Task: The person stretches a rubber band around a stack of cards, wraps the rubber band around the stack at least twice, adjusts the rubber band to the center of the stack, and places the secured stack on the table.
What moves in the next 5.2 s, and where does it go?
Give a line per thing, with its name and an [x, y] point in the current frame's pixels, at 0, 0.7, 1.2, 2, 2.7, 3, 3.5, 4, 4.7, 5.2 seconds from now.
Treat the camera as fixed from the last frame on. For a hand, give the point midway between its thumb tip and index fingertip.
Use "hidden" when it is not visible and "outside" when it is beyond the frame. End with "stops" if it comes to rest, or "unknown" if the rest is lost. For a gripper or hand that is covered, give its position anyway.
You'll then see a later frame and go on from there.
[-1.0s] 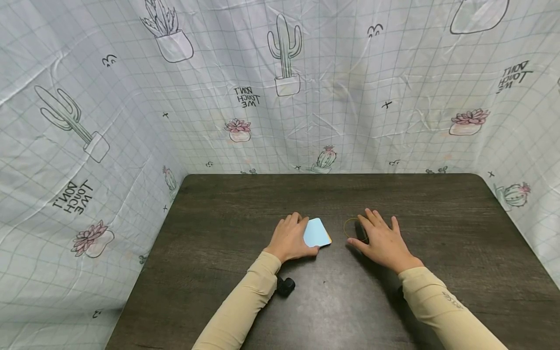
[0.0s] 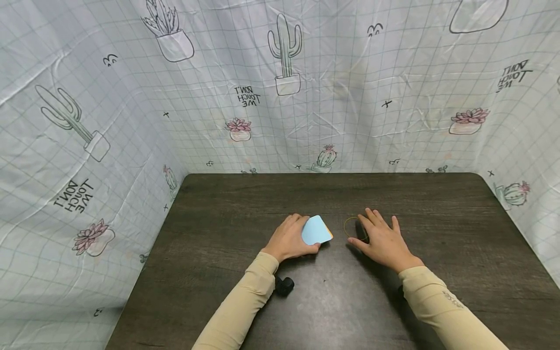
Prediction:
right hand: [363, 227] [363, 228] [365, 228] [367, 228] [363, 242] [364, 242] [360, 235] [355, 221] [363, 221] [355, 220]

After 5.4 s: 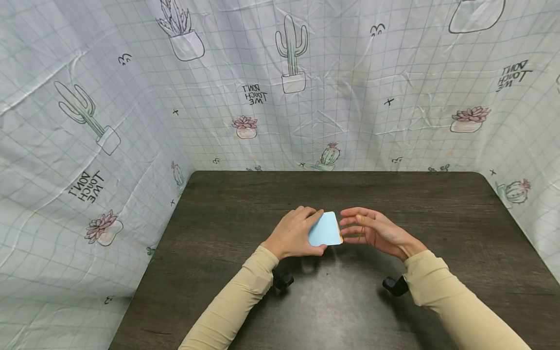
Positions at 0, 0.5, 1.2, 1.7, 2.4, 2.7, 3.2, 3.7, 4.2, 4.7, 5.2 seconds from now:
stack of cards with light blue top: [325, 229] [325, 229] [326, 229] [328, 229] [331, 229] [332, 230] [330, 225] [326, 216] [328, 216] [330, 211] [330, 210]
thin yellow rubber band: [361, 227] [359, 226] [355, 228] [350, 227] [344, 226] [341, 227] [337, 223] [332, 214] [334, 214] [338, 210] [339, 209]
right hand: [356, 216] [354, 217] [353, 219] [350, 220] [346, 219] [345, 218] [339, 220] [336, 226] [338, 226] [340, 221] [340, 220]

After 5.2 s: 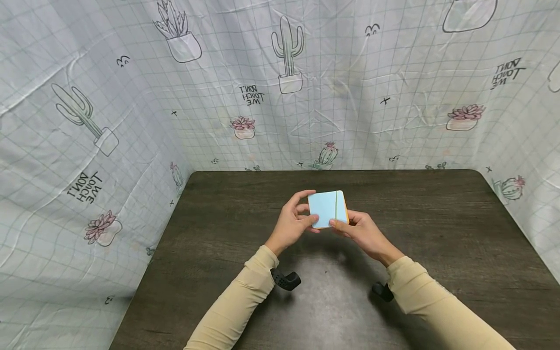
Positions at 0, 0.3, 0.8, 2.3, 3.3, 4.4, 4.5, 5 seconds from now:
stack of cards with light blue top: [327, 209] [327, 208] [320, 199] [322, 185] [310, 182] [327, 206] [329, 208] [329, 213]
thin yellow rubber band: [336, 207] [336, 207] [329, 203] [335, 198] [318, 194] [337, 210] [339, 212] [342, 216]
left hand: [326, 203] [326, 202] [319, 196] [320, 183] [306, 182] [325, 197] [328, 198] [331, 205]
right hand: [338, 219] [338, 218] [337, 225] [338, 215] [348, 204] [344, 205] stops

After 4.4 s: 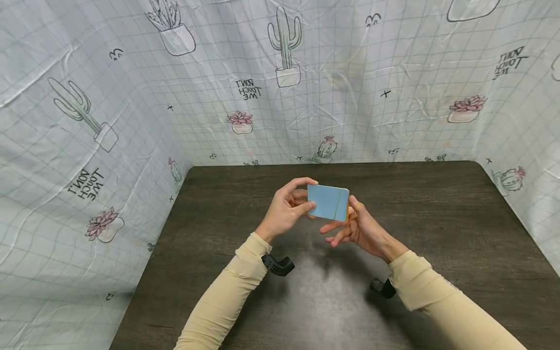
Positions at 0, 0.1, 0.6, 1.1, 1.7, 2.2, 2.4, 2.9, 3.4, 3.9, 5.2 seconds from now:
stack of cards with light blue top: [327, 202] [329, 204] [329, 210] [330, 212] [320, 196] [322, 189] [324, 189] [325, 192] [324, 192] [326, 193] [335, 206]
thin yellow rubber band: [337, 206] [339, 208] [342, 212] [343, 216] [334, 196] [337, 189] [338, 187] [339, 189] [340, 190] [341, 191] [350, 206]
right hand: [344, 201] [345, 200] [344, 202] [341, 201] [343, 199] [347, 194] [346, 193] [348, 194] [351, 195] [353, 200] [362, 189]

